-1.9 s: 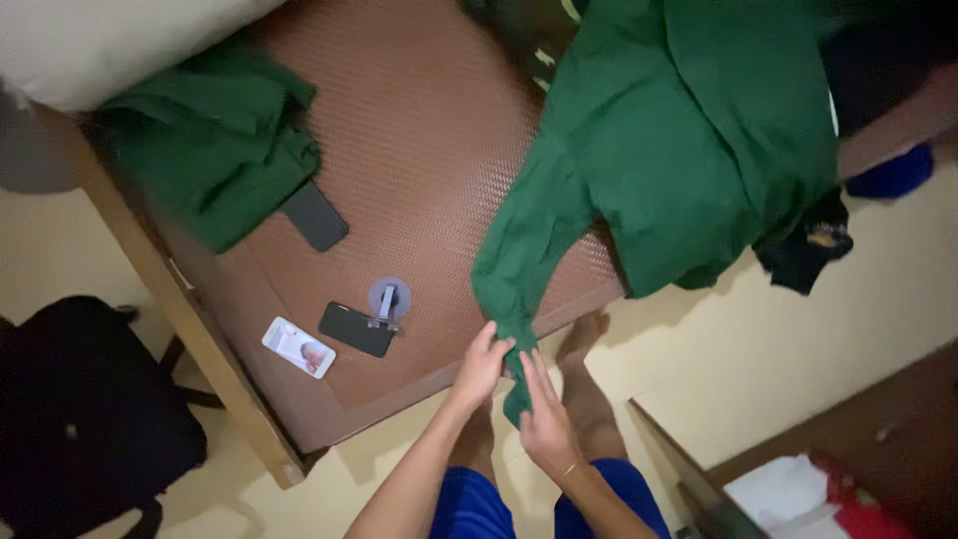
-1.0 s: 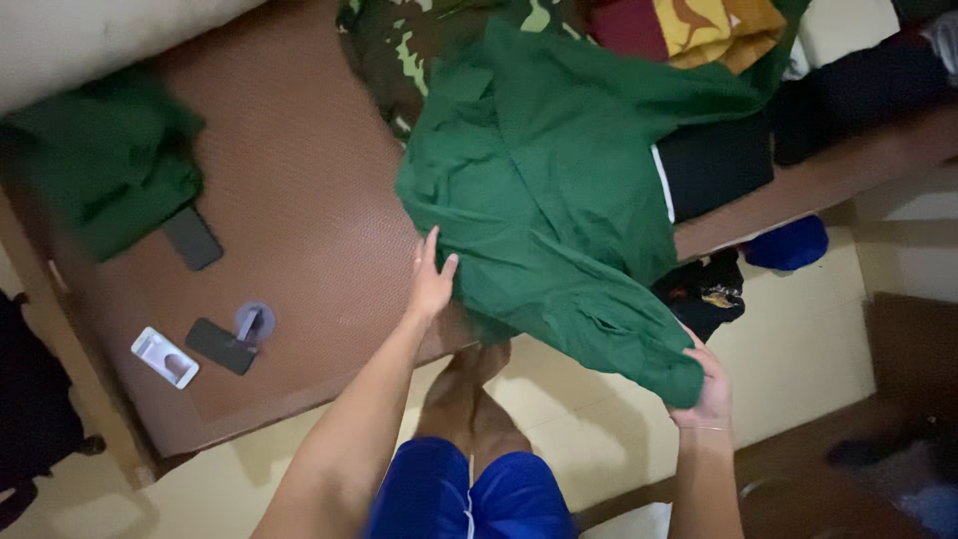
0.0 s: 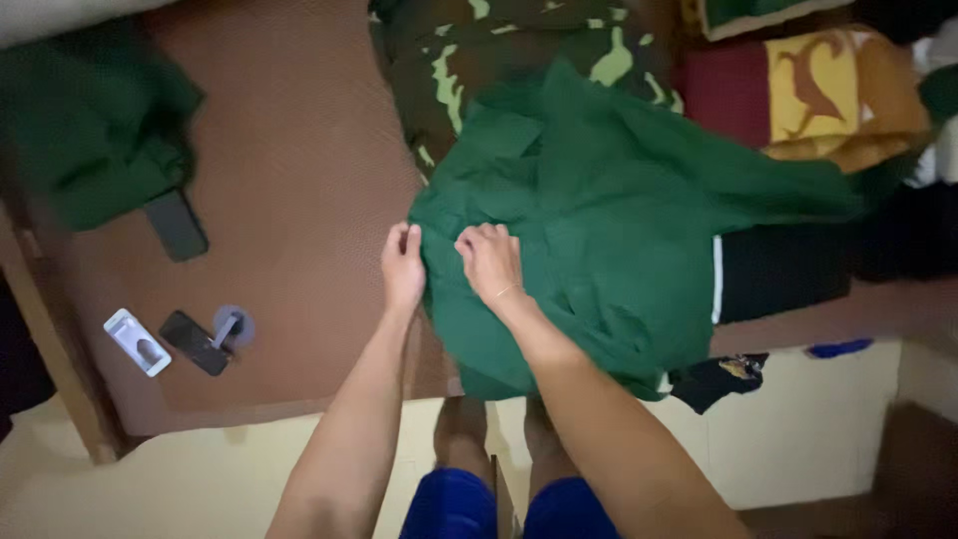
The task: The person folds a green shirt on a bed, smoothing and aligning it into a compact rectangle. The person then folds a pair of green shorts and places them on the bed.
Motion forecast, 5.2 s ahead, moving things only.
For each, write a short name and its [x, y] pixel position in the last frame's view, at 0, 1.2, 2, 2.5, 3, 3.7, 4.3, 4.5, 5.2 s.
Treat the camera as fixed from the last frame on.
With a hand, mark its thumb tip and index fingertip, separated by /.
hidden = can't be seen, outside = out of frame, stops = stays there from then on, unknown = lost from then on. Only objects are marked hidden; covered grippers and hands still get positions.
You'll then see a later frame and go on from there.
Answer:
green long-sleeved shirt: [576, 232] [562, 229] [509, 237] [567, 208] [637, 243] [637, 325] [667, 345] [680, 352] [636, 301]
left hand: [413, 229]/[417, 229] [411, 232]/[402, 230] [710, 250]/[714, 214] [755, 231]/[740, 210] [865, 207]/[817, 236] [629, 329]/[646, 316] [719, 391]/[745, 379] [729, 393]/[762, 381] [773, 487]/[767, 411]
right hand: [457, 248]/[462, 242] [470, 248]/[491, 243] [813, 177]/[816, 183] outside/[950, 94] [910, 356]/[910, 321] outside outside outside/[949, 521] [775, 432]/[740, 403]

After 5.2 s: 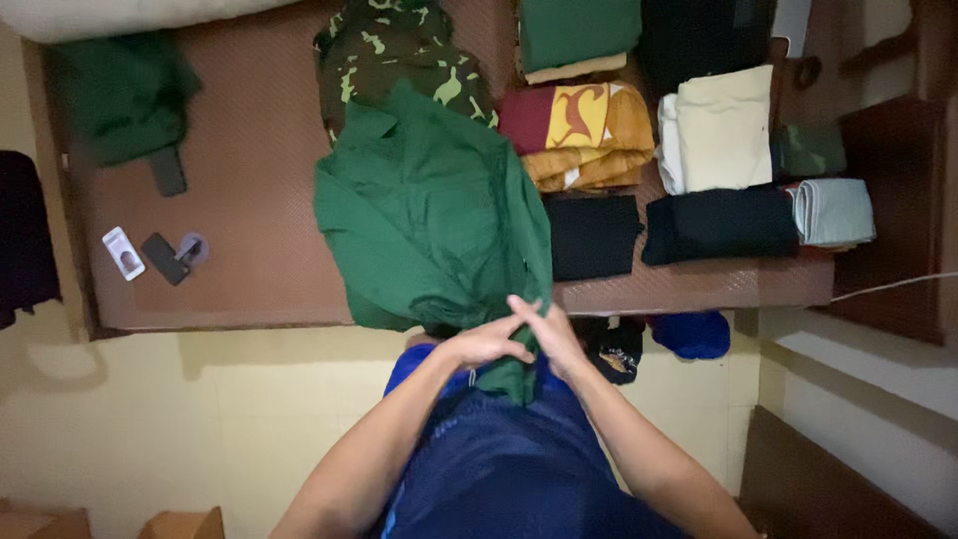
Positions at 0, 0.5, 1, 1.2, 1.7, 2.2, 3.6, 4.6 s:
green long-sleeved shirt: [431, 217] [417, 204] [425, 198] [421, 198] [432, 192] stops
left hand: [527, 356]/[537, 312] [498, 170]/[522, 129] [450, 199]/[465, 187] [459, 168]/[474, 155] [483, 155]/[490, 142] [473, 147]/[474, 130] [468, 166]/[480, 148] [476, 88]/[476, 87]
right hand: [515, 307]/[515, 301] [636, 304]/[626, 270] [651, 331]/[638, 286] [655, 318]/[647, 282] [700, 307]/[697, 297] [677, 314]/[673, 295] [698, 305]/[693, 290] [714, 236]/[712, 233]

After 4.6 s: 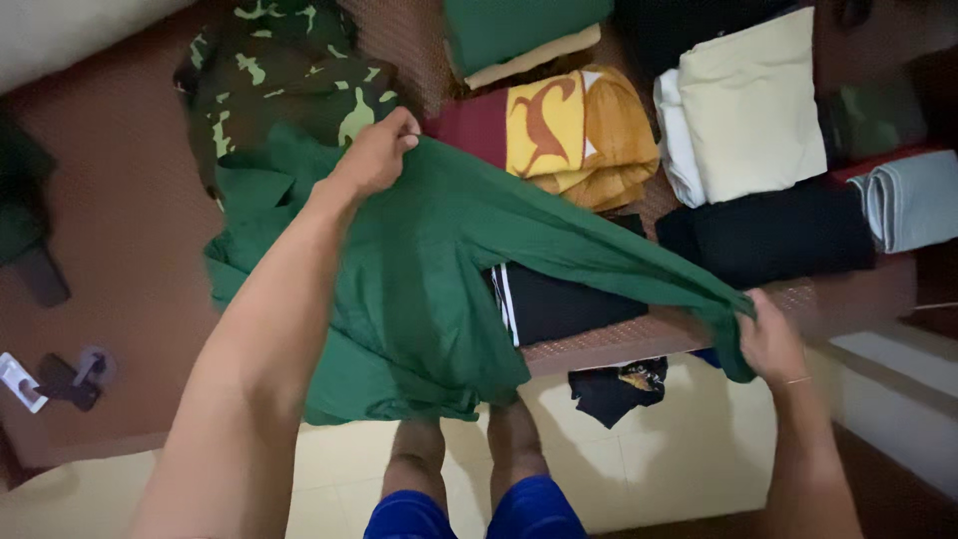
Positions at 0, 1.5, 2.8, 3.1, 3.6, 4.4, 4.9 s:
green long-sleeved shirt: [382, 284] [390, 271] [353, 293] [332, 298] [331, 287] [348, 285] [356, 270]
left hand: [416, 138]/[417, 132] [468, 140]/[461, 128] [421, 210]/[417, 200] [364, 221]/[373, 217] [376, 195]/[376, 183] [243, 250]/[250, 228] [249, 235]/[246, 223]
right hand: [741, 307]/[738, 299] [743, 293]/[750, 277] [373, 534]/[377, 507] [324, 508]/[331, 473] [349, 399]/[352, 380] [333, 325]/[335, 307] [323, 280]/[339, 281]

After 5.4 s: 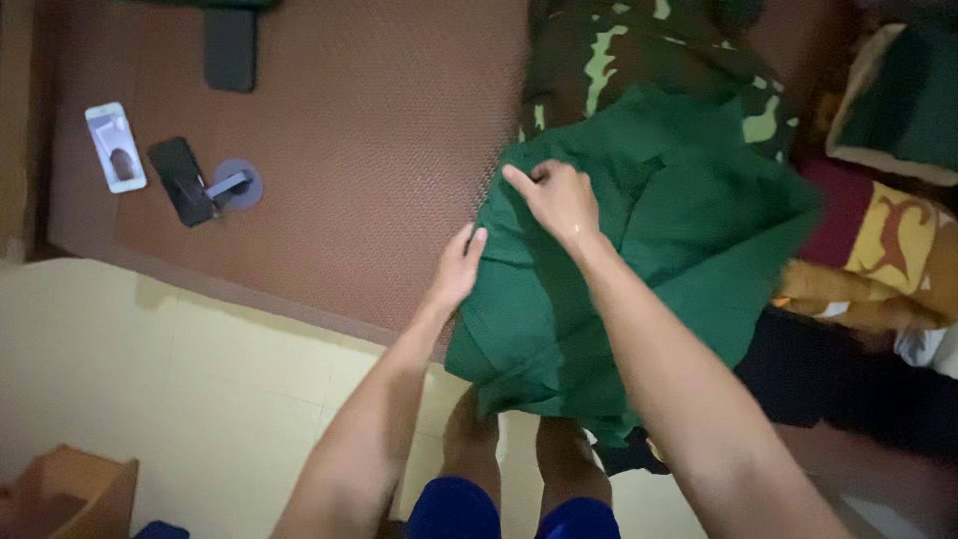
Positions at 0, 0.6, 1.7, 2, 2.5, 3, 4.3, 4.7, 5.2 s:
green long-sleeved shirt: [621, 262] [619, 257] [637, 288] [620, 296] [630, 326] [644, 354] [653, 290] [658, 284] [639, 271]
left hand: [481, 232]/[478, 223] [483, 227]/[477, 231] [498, 436]/[488, 414] [487, 464]/[479, 448] [472, 480]/[470, 462] [459, 522]/[449, 486] [501, 317]/[497, 300] [499, 299]/[502, 277] [501, 265]/[495, 257]
right hand: [515, 173]/[537, 180] [507, 154]/[528, 160] [704, 452]/[714, 437] [685, 432]/[707, 421] [702, 500]/[689, 486] outside/[731, 514] [792, 372]/[778, 359] [806, 364]/[793, 343] [771, 308]/[773, 302]

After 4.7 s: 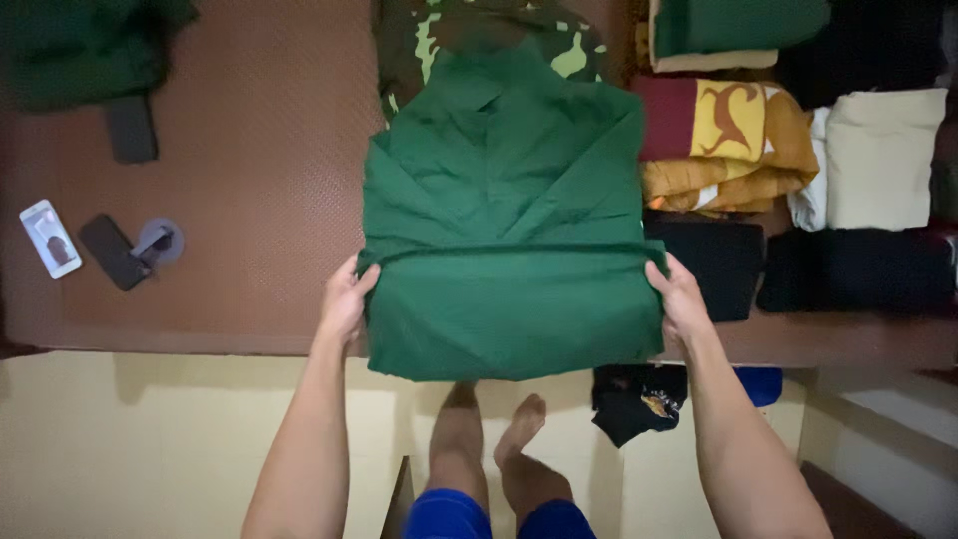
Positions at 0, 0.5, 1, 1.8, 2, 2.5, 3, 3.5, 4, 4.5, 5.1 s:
green long-sleeved shirt: [509, 225] [501, 222] [503, 221] [511, 216] [506, 217] [509, 204] [513, 196] [504, 214] [516, 234] [510, 223] [498, 208]
left hand: [379, 265]/[382, 250] [386, 243]/[383, 239] [396, 294]/[369, 287] [377, 299]/[348, 296] [522, 301]/[513, 262] [442, 244]/[417, 215] [426, 298]/[397, 266] [392, 343]/[405, 339] [407, 357]/[406, 346] [407, 351]/[395, 337] [334, 298]/[347, 298]
right hand: [645, 262]/[637, 250] [613, 226]/[618, 223] [612, 275]/[643, 254] [642, 307]/[666, 296] [522, 299]/[522, 265] [616, 250]/[635, 225] [565, 301]/[579, 267] [613, 335]/[591, 334] [614, 349]/[618, 340] [594, 376]/[629, 326] [662, 294]/[653, 287]

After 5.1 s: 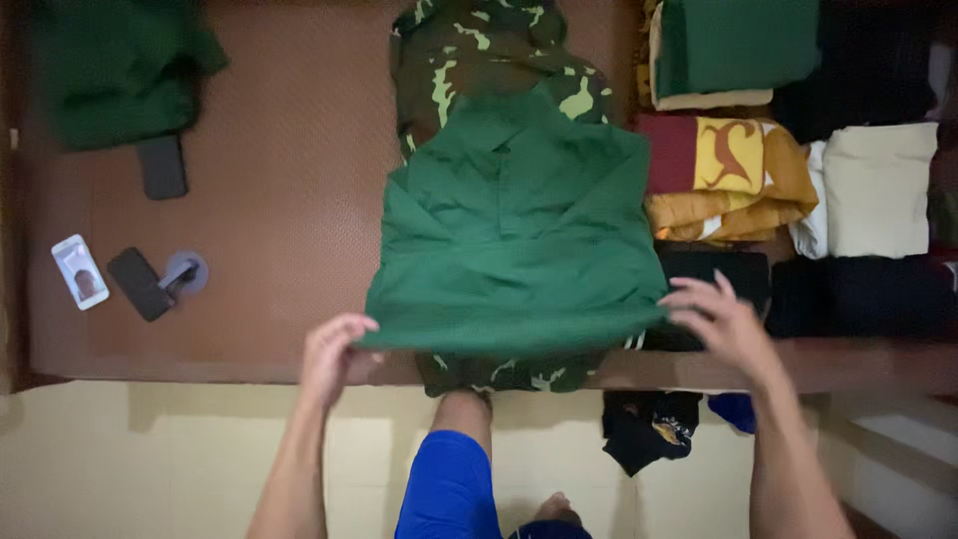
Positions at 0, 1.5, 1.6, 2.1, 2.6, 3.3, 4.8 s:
green long-sleeved shirt: [516, 240] [517, 147] [515, 151] [541, 152] [551, 158] [531, 159] [529, 147]
left hand: [362, 326]/[374, 325] [359, 111]/[359, 123] [368, 113]/[361, 127] [411, 151]/[391, 163] [428, 147]/[410, 157] [386, 118]/[389, 134] [454, 143]/[433, 109]
right hand: [676, 321]/[667, 314] [659, 84]/[670, 91] [664, 85]/[670, 97] [664, 60]/[668, 78] [665, 73]/[672, 91] [667, 76]/[670, 98] [591, 131]/[613, 92]

